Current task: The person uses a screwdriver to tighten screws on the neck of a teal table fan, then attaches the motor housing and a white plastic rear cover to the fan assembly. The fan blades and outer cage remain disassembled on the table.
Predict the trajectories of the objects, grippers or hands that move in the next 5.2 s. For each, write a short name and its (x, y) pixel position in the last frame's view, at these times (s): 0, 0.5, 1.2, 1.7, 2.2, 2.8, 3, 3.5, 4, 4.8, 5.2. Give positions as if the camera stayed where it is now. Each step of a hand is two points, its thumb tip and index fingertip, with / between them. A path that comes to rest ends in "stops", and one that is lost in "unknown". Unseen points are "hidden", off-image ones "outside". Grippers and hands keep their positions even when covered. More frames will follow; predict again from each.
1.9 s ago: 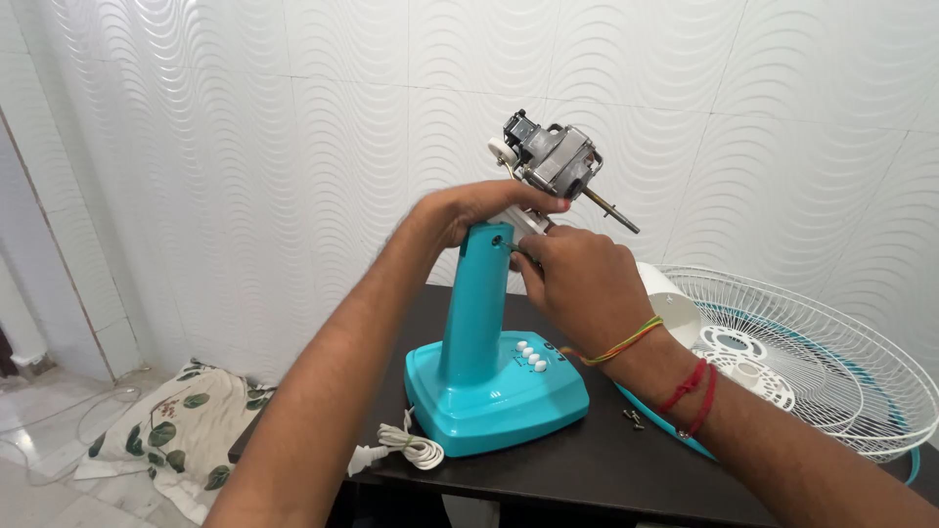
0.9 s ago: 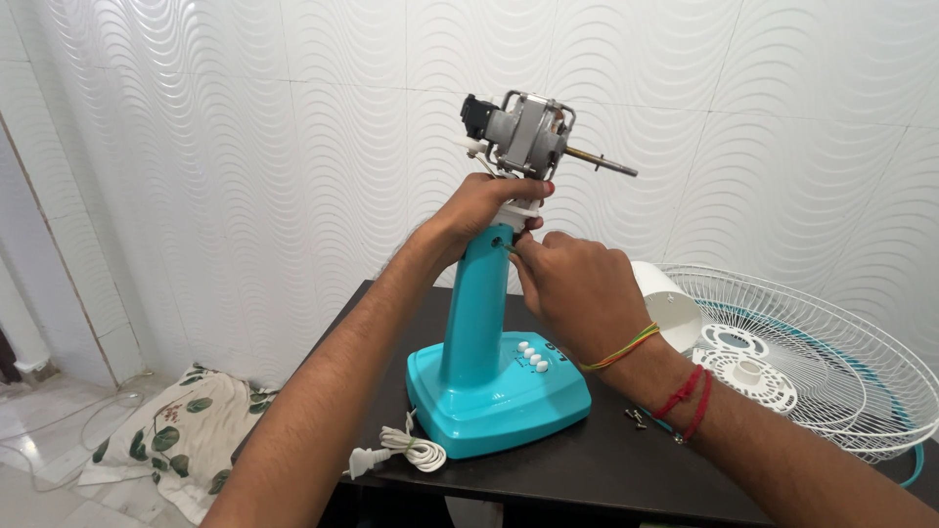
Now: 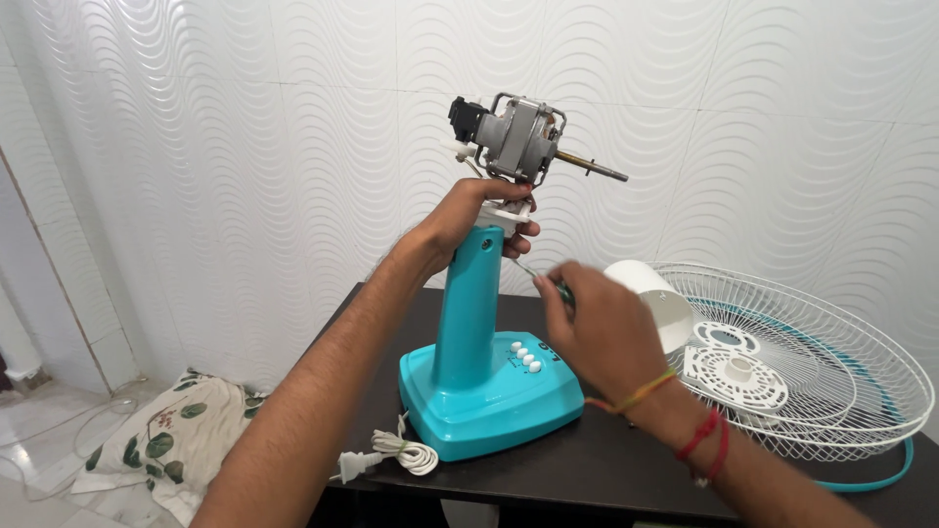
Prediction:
green-handled screwdriver: (559, 289) (556, 377) (551, 334) (522, 272) (523, 276) (522, 278) (528, 276) (518, 272) (525, 270) (517, 265) (518, 269)
grey metal fan motor head: (519, 139) (510, 137) (497, 134) (493, 129) (485, 129) (483, 133) (488, 132) stops
right hand: (542, 288)/(557, 289) (543, 366)/(552, 376) (529, 327)/(533, 314) (513, 277)/(510, 256) (506, 274)/(504, 253) (501, 258)/(509, 267) (501, 254)/(516, 258) (505, 267)/(512, 257) (506, 256)/(526, 284) (494, 248)/(515, 258) (501, 270)/(526, 254)

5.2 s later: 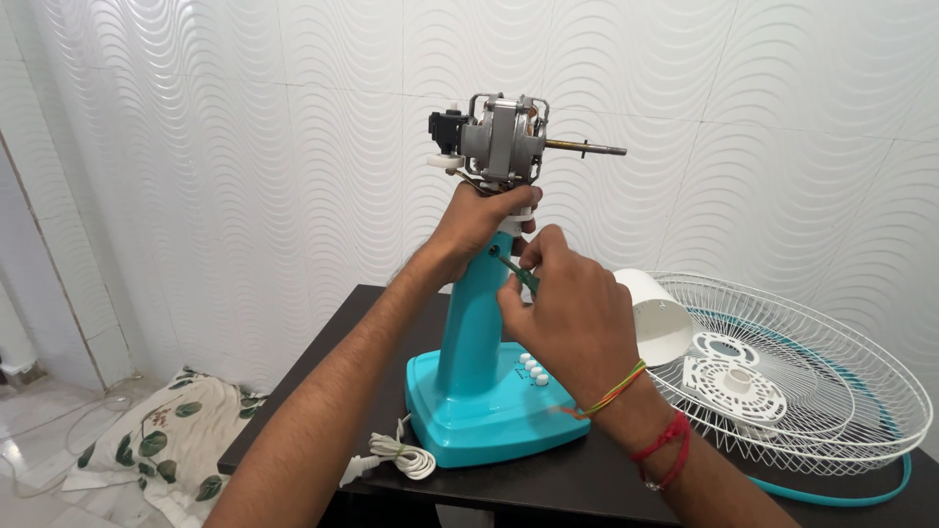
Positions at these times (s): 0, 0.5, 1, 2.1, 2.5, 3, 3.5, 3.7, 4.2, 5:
green-handled screwdriver: (525, 276) (533, 267) (533, 275) (537, 278) (535, 277) (538, 271) (539, 270) (533, 289) (544, 280) (541, 281)
right hand: (509, 276)/(533, 260) (509, 244)/(535, 271) (516, 283)/(536, 275) (531, 298)/(536, 267) (548, 282)/(531, 253) (529, 289)/(539, 260) (522, 274)/(542, 270) (512, 271)/(549, 303) (515, 269)/(537, 264) (531, 261)/(543, 299)

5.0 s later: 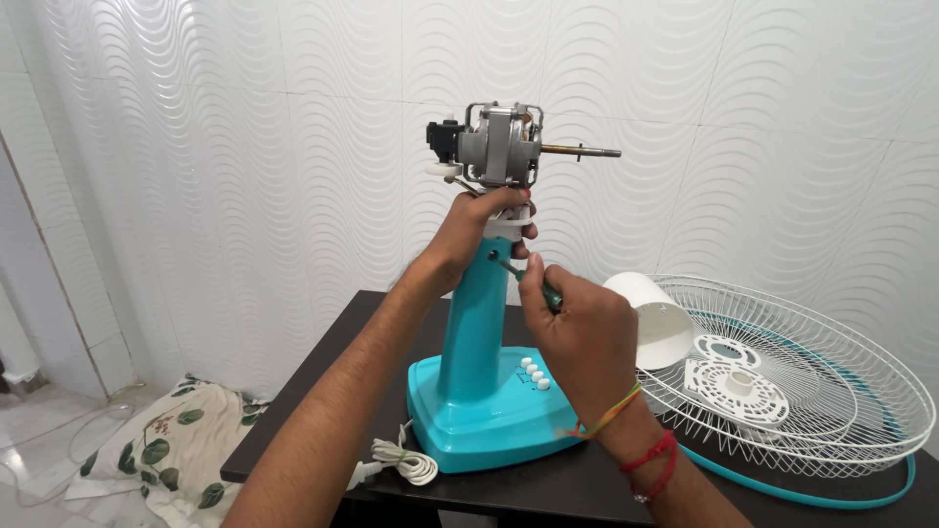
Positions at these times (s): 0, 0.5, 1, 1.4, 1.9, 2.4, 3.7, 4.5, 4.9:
green-handled screwdriver: (537, 285) (539, 277) (516, 280) (524, 288) (539, 274) (534, 259) (529, 298) (533, 284) (538, 290)
left hand: (522, 194)/(531, 211) (526, 207)/(533, 213) (506, 173)/(532, 209) (492, 164)/(530, 214) (536, 201)/(531, 218) (537, 208)/(531, 225) (536, 201)/(529, 215) stops
right hand: (527, 265)/(540, 302) (507, 270)/(532, 270) (507, 296)/(522, 275) (520, 274)/(551, 320) (521, 273)/(544, 272) (543, 272)/(535, 233) (546, 293)/(527, 354) (541, 304)/(540, 269) (557, 309)/(544, 321)

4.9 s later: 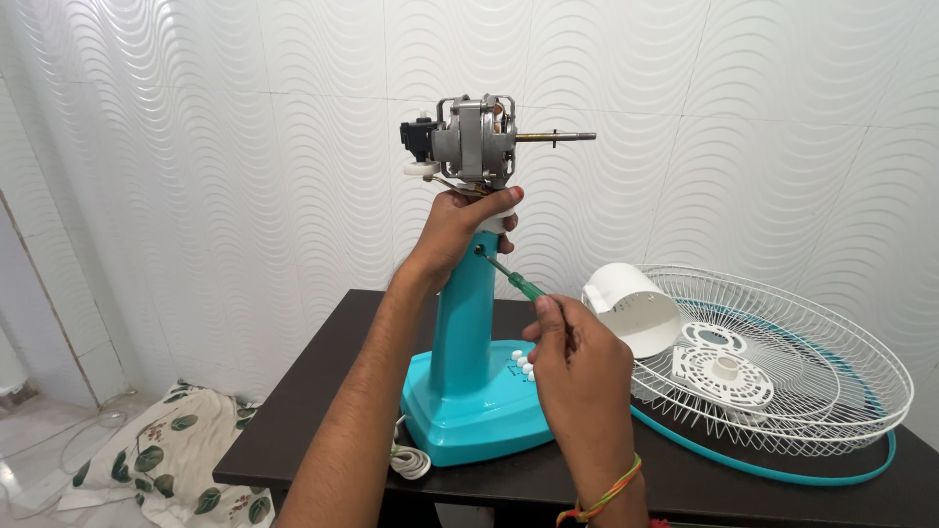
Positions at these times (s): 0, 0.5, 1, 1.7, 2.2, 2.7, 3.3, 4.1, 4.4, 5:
green-handled screwdriver: (522, 285) (523, 289) (514, 377) (577, 378) hidden hidden (564, 329) (521, 297) (529, 290) (517, 294)
right hand: (541, 303)/(530, 315) (545, 289)/(523, 375) (532, 311)/(506, 358) (513, 388)/(504, 381) (509, 387)/(506, 377) (518, 358)/(523, 356) (558, 327)/(558, 316) (524, 299)/(519, 280) (533, 300)/(542, 301) (523, 301)/(530, 309)

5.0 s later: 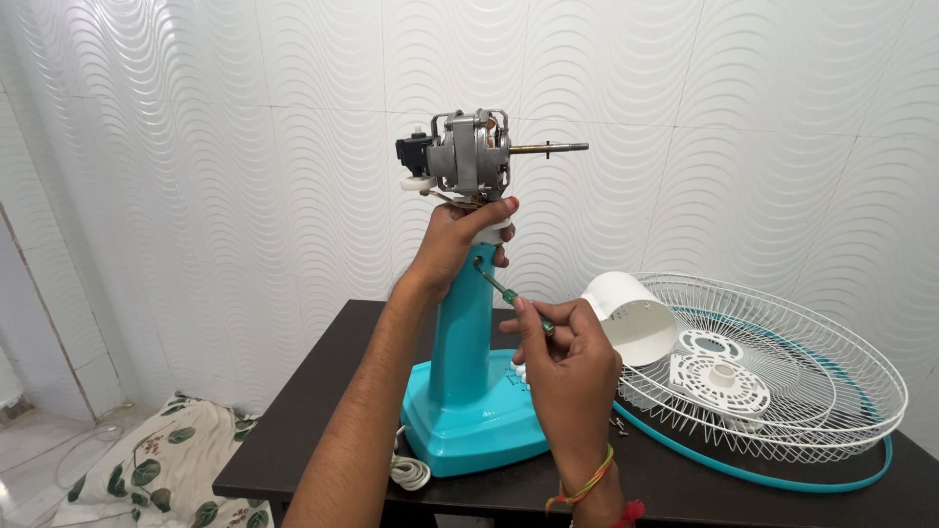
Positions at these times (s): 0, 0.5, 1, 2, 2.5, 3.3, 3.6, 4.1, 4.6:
green-handled screwdriver: (515, 301) (515, 298) (523, 284) (519, 292) (515, 292) (518, 286) (528, 285) (523, 298) (524, 293)
right hand: (521, 307)/(528, 315) (518, 309)/(525, 315) (541, 303)/(545, 260) (537, 298)/(538, 332) (526, 304)/(528, 290) (532, 308)/(525, 266) (550, 298)/(550, 285) (548, 299)/(545, 349) (543, 301)/(553, 284)

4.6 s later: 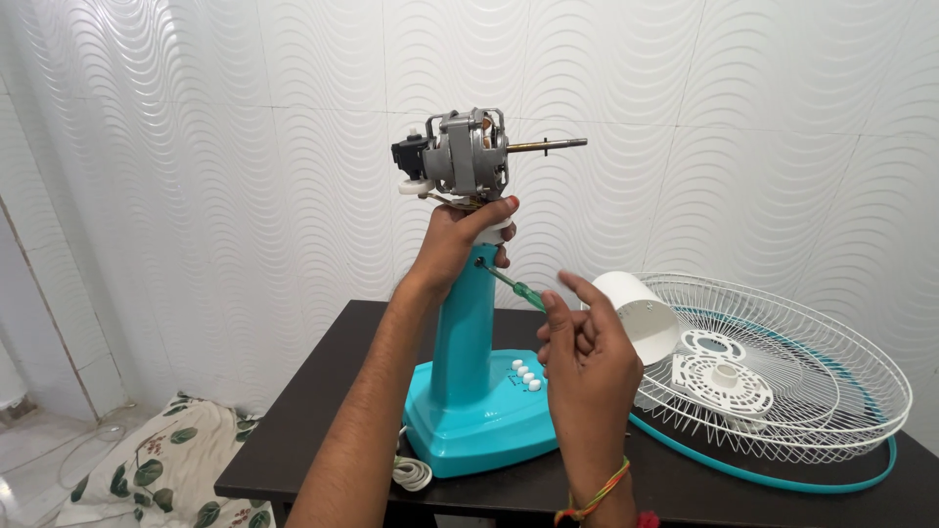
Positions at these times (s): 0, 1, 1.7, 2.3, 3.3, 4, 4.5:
green-handled screwdriver: (527, 293) (528, 292) (519, 301) (518, 293) (523, 293) (532, 270) (527, 269)
right hand: (546, 302)/(555, 285) (547, 305)/(548, 311) (538, 304)/(518, 349) (520, 316)/(525, 287) (533, 310)/(536, 298) (551, 268)/(558, 277) (545, 266)/(557, 285)

